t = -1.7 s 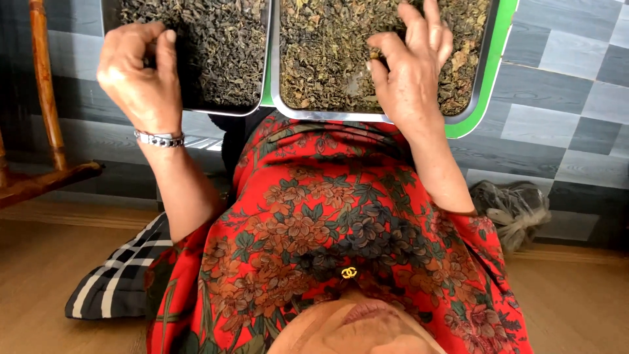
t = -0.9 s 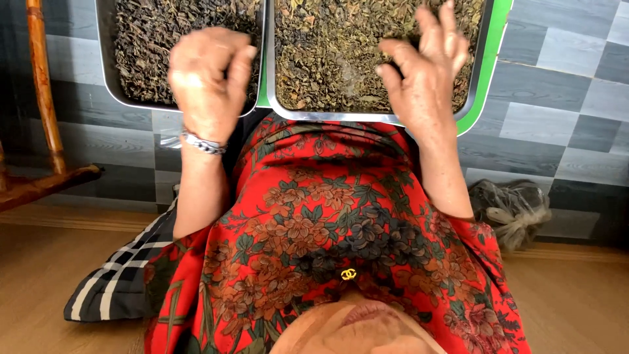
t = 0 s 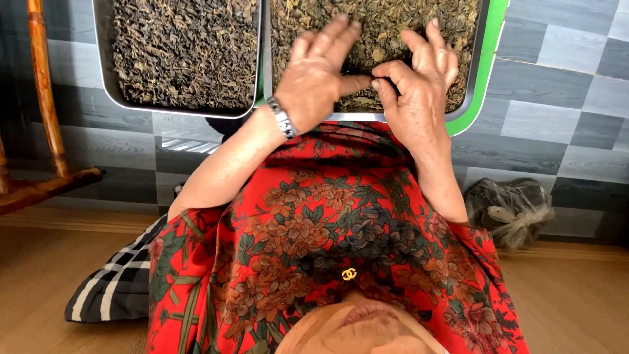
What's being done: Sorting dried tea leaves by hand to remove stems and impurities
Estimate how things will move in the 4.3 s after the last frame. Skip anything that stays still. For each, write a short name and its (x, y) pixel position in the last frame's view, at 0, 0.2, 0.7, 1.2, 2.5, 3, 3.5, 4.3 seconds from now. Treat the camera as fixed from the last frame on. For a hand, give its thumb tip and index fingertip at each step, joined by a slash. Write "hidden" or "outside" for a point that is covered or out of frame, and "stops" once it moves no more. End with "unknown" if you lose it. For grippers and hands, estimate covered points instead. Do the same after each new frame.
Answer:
small dried tea stem: hidden hidden hidden hidden (316, 35) (257, 26) (208, 32) hidden
left hand: (360, 82)/(365, 65) (348, 63)/(346, 56) (348, 63)/(339, 62) (336, 68)/(335, 52) (308, 37)/(317, 33) (244, 30)/(243, 49) (203, 37)/(204, 23) (269, 58)/(264, 35)
right hand: (376, 77)/(377, 74) (367, 95)/(376, 84) (385, 77)/(387, 70) (382, 80)/(386, 72) (343, 81)/(345, 73) (362, 68)/(359, 63) (340, 70)/(342, 61) (355, 53)/(358, 51)

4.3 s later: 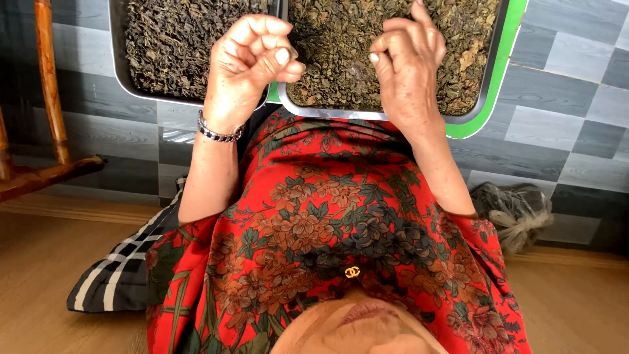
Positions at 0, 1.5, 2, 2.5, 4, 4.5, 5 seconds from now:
dark tea leaf piece: (294, 57) (312, 66) (214, 34) hidden hidden hidden hidden
left hand: (289, 54)/(285, 30) (300, 64)/(314, 27) (211, 35)/outside (232, 38)/(221, 11) (214, 33)/(198, 14) (276, 26)/(273, 24) (368, 57)/(365, 67)
right hand: (374, 53)/(377, 50) (382, 56)/(383, 56) (369, 66)/(370, 76) (376, 60)/(376, 67) (370, 46)/(368, 37) (397, 57)/(405, 50) (415, 68)/(422, 53)

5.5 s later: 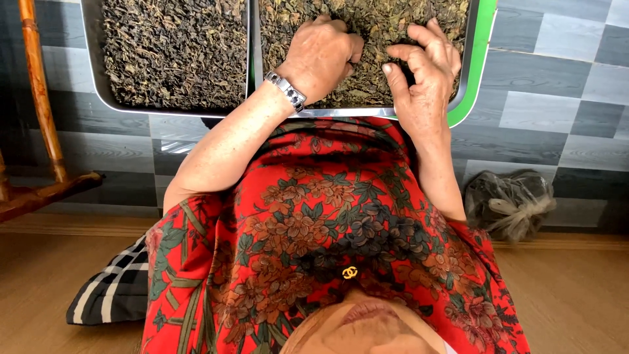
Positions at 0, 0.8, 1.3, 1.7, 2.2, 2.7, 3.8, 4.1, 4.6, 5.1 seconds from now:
small dried tea leaf piece: hidden hidden hidden hidden hidden (351, 74) (227, 35) (187, 34) hidden hidden
left hand: (348, 68)/(351, 61) (340, 53)/(345, 52) (332, 59)/(344, 53) (192, 16)/(187, 3) (349, 76)/(359, 67) (346, 68)/(344, 70) (217, 36)/(222, 36) (182, 41)/(184, 31) (288, 34)/(292, 15) (309, 46)/(310, 5)
right hand: (386, 63)/(390, 51) (383, 64)/(388, 52) (385, 65)/(388, 53) (387, 62)/(390, 52) (382, 65)/(386, 55) (382, 65)/(385, 56) (399, 80)/(374, 77) (379, 66)/(371, 57) (368, 80)/(367, 70) (371, 82)/(369, 73)

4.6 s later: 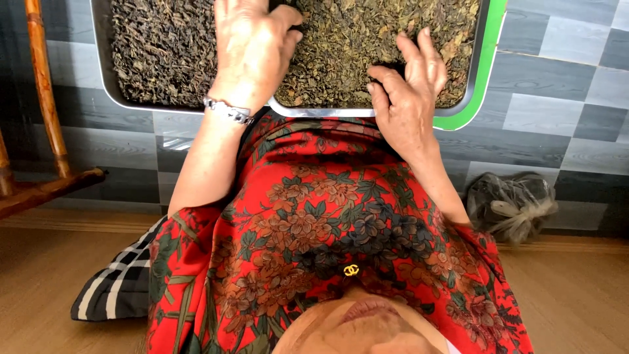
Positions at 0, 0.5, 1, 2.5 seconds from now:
left hand: (292, 34)/(296, 15) (312, 47)/(315, 6) (314, 59)/(317, 18) (309, 16)/(305, 14)
right hand: (371, 81)/(370, 71) (374, 83)/(372, 75) (379, 82)/(378, 73) (354, 61)/(357, 50)

